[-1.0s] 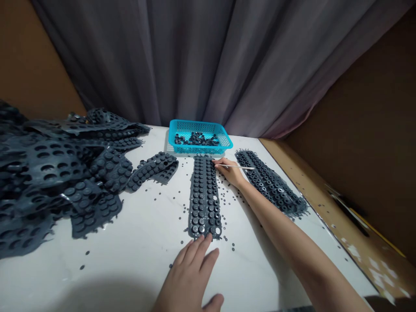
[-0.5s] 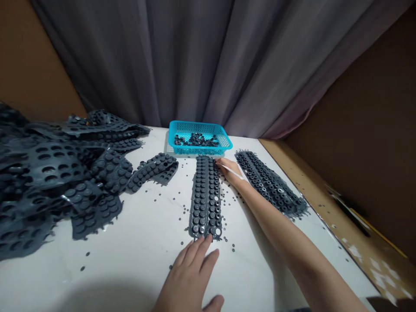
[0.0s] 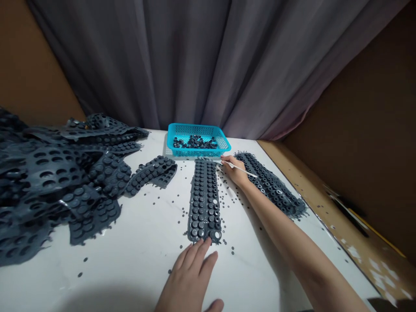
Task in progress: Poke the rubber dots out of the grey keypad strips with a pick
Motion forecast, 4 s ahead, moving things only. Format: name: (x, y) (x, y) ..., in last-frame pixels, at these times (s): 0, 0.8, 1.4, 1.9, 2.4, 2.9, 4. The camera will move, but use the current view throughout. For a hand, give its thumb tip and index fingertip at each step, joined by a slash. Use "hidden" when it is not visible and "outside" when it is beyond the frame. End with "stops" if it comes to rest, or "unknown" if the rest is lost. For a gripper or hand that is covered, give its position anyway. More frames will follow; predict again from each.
thin white pick: (239, 169) (250, 194) (241, 192) (242, 177) (242, 185) (246, 182) outside
grey rubber keypad strip: (205, 199) (207, 223) (207, 224) (208, 224) (207, 224) (208, 225) (208, 227)
left hand: (211, 292)/(217, 254) (209, 308)/(217, 289) (209, 303)/(219, 291) (210, 300)/(220, 289) (210, 301)/(221, 290) (210, 303)/(220, 292) outside/(220, 303)
right hand: (223, 162)/(222, 162) (226, 187)/(225, 188) (220, 186)/(218, 187) (225, 171)/(223, 172) (220, 181)/(219, 182) (226, 172)/(224, 172) (229, 300)/(226, 299)

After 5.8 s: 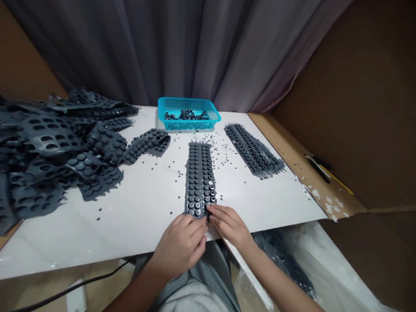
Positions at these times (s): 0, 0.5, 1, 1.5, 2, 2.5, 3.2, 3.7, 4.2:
thin white pick: (242, 264) (246, 259) (254, 235) (249, 235) (253, 226) (260, 224) (253, 228) (258, 215) (246, 225)
left hand: (204, 234)/(210, 230) (203, 233)/(210, 228) (204, 234)/(210, 228) (204, 235)/(210, 229) (204, 235)/(211, 230) (204, 214)/(205, 212) (205, 212)/(207, 211) (205, 215)/(205, 212) (207, 244)/(213, 230)
right hand: (214, 223)/(207, 220) (221, 214)/(213, 208) (218, 216)/(216, 215) (215, 214)/(212, 215) (227, 199)/(221, 196) (223, 212)/(221, 212) (217, 220)/(213, 219) (227, 208)/(226, 209) (214, 208)/(212, 207)

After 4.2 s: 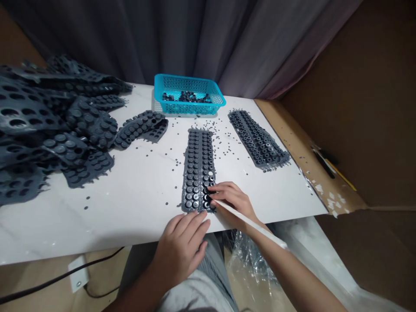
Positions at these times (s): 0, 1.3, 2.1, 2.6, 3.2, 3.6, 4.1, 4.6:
thin white pick: (247, 221) (253, 210) (249, 207) (249, 227) (248, 205) (241, 223) (244, 202) (245, 202)
right hand: (213, 201)/(211, 200) (220, 190)/(216, 190) (213, 197)/(211, 198) (215, 191)/(210, 193) (214, 192)/(211, 192) (212, 191)/(206, 191) (213, 187)/(210, 187) (213, 186)/(210, 186)

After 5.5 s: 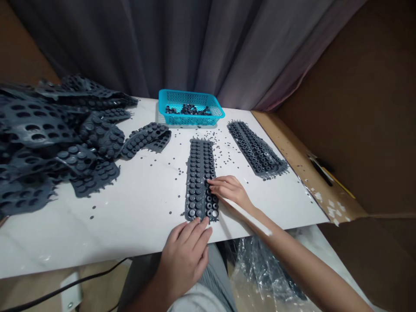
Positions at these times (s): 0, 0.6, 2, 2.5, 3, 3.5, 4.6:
thin white pick: (246, 214) (244, 191) (241, 190) (230, 200) (238, 186) (236, 193) (241, 176)
right hand: (213, 192)/(209, 193) (215, 187)/(211, 186) (213, 181)/(211, 181) (214, 176)/(209, 176) (213, 177)/(210, 177) (211, 178)/(209, 178) (217, 168)/(214, 166)

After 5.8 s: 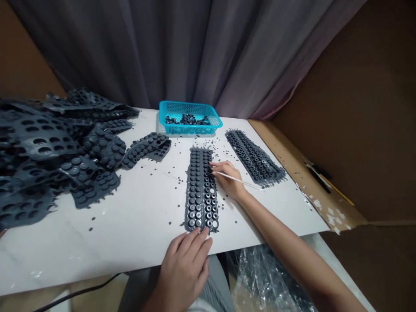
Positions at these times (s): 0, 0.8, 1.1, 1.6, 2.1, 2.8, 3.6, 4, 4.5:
thin white pick: (237, 179) (233, 184) (238, 175) (234, 175) (230, 179) (237, 167) (229, 174) (239, 161) (232, 170)
right hand: (215, 171)/(213, 171) (212, 171)/(208, 171) (216, 165)/(213, 164) (210, 169)/(209, 170) (212, 166)/(207, 167) (213, 163)/(212, 164) (210, 163)/(207, 165) (217, 156)/(215, 156) (211, 162)/(209, 163)

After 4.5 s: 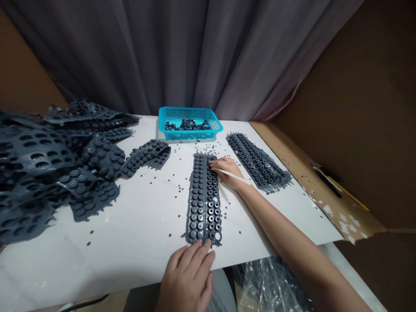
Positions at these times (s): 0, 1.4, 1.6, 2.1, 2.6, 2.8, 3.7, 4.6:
thin white pick: (233, 176) (228, 167) (235, 163) (233, 162) (234, 158) (244, 175) (248, 282) (242, 301)
left hand: (210, 267)/(217, 254) (210, 267)/(216, 254) (209, 266)/(216, 253) (210, 266)/(216, 254) (210, 266)/(216, 253) (209, 267)/(216, 254) (202, 271)/(209, 261) (202, 271)/(210, 258)
right hand: (212, 168)/(210, 170) (215, 157)/(211, 158) (215, 156)/(213, 156) (213, 160)/(211, 160) (219, 149)/(217, 150) (220, 163)/(219, 163) (207, 253)/(200, 251) (207, 248)/(199, 243)

